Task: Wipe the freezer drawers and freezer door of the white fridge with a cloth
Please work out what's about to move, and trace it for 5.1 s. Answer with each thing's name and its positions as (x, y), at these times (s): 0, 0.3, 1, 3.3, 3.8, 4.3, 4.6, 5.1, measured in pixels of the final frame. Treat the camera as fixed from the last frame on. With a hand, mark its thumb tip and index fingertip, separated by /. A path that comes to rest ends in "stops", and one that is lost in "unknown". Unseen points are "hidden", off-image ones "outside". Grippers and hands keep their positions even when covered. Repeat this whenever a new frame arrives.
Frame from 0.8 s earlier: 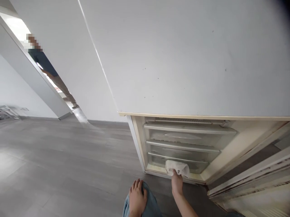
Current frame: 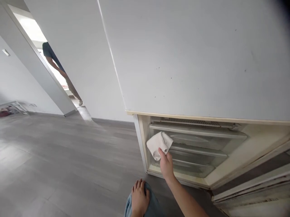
white cloth: (159, 144) (149, 125) (143, 141) (199, 182) (210, 183) outside (275, 142) (243, 161)
right hand: (159, 148)/(156, 146) (144, 131)/(147, 118) (140, 150)/(139, 138) (200, 187)/(195, 180) (221, 184)/(219, 184) (250, 160)/(261, 149) (241, 144)/(251, 131) (227, 166)/(228, 156)

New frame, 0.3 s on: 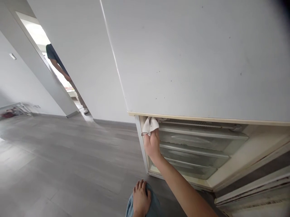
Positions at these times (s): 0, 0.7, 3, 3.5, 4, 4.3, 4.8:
white cloth: (150, 126) (145, 141) (202, 184) (212, 184) outside (277, 143) (245, 162)
right hand: (145, 131)/(148, 119) (142, 150)/(141, 139) (202, 189)/(197, 182) (223, 185)/(221, 186) (251, 161)/(263, 149) (243, 145)/(252, 132) (229, 167)/(230, 157)

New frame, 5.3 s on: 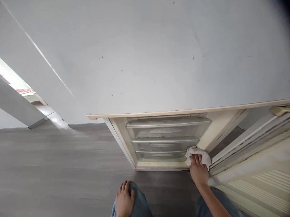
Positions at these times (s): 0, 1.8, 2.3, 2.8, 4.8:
white cloth: (198, 156) (217, 180) hidden outside hidden
right hand: (193, 163)/(191, 154) (229, 179)/(225, 178) unknown

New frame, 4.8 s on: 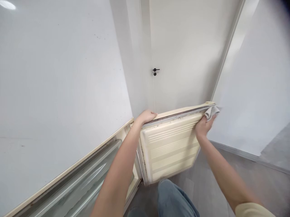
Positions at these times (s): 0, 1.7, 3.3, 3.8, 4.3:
white cloth: (212, 112) (216, 125) hidden (203, 143) (150, 157)
cream ribbed freezer door: (171, 146) (174, 150) (177, 150) (177, 150) (178, 147)
right hand: (204, 118)/(214, 114) (206, 130)/(215, 123) unknown

